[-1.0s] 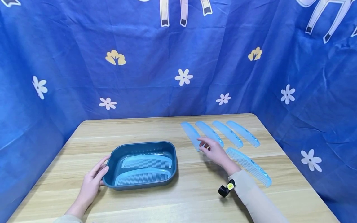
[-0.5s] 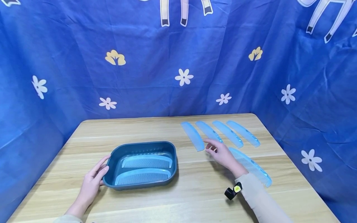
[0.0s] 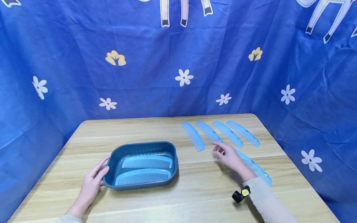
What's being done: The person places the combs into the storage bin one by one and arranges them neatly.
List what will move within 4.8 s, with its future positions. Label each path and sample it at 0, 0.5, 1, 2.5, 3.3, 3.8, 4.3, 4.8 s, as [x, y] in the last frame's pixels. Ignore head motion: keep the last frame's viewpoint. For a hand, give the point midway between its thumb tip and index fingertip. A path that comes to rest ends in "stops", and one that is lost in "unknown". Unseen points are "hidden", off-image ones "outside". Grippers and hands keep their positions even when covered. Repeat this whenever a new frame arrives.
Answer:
right hand: [203, 148] [212, 150] [221, 152] [240, 160] stops

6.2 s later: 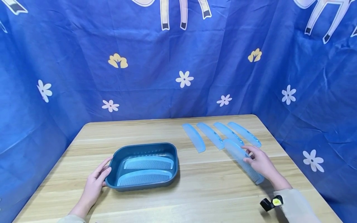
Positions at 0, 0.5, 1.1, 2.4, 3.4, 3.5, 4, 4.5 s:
translucent blue comb: [244, 160] [238, 158] [232, 156] [218, 158] [202, 155] [199, 155] [191, 153] [179, 152]
right hand: [234, 153] [229, 152] [222, 151] [207, 152] [191, 150] [189, 151] [181, 149] [170, 149]

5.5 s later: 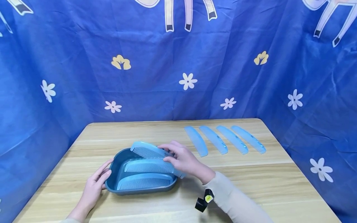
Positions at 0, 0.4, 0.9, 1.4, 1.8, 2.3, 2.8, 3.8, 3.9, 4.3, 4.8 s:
translucent blue comb: [159, 157] [151, 158] [147, 162] [146, 171] [146, 176] [143, 180] stops
right hand: [150, 154] [142, 155] [138, 158] [135, 168] [134, 173] [132, 177] [135, 175] [144, 163] [145, 161] [150, 156] [157, 150]

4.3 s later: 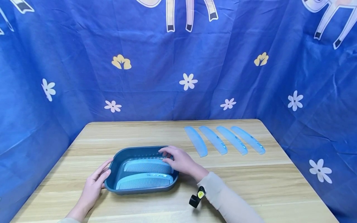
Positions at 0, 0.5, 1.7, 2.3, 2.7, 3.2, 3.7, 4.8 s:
right hand: [150, 157] [157, 150] [174, 143] [179, 139] [181, 137] [185, 136] [187, 136] [185, 138]

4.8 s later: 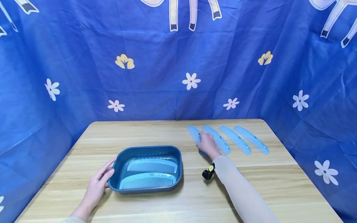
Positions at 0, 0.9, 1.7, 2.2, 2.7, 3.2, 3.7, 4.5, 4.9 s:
translucent blue comb: [197, 139] [198, 140] [198, 140] [197, 140] [196, 138] [194, 136] [191, 134] [183, 133] [179, 133]
right hand: [188, 138] [189, 138] [189, 135] [189, 133] [188, 132] [186, 131] [183, 130] [176, 129] [171, 129]

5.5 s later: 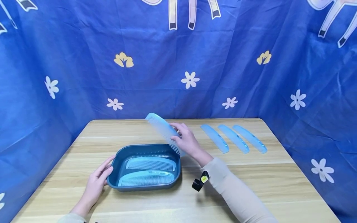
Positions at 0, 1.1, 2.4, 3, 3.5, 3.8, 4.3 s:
translucent blue comb: [167, 133] [151, 149] [151, 163] stops
right hand: [160, 131] [144, 147] [144, 159] [145, 154] [147, 151] [148, 149] [153, 147]

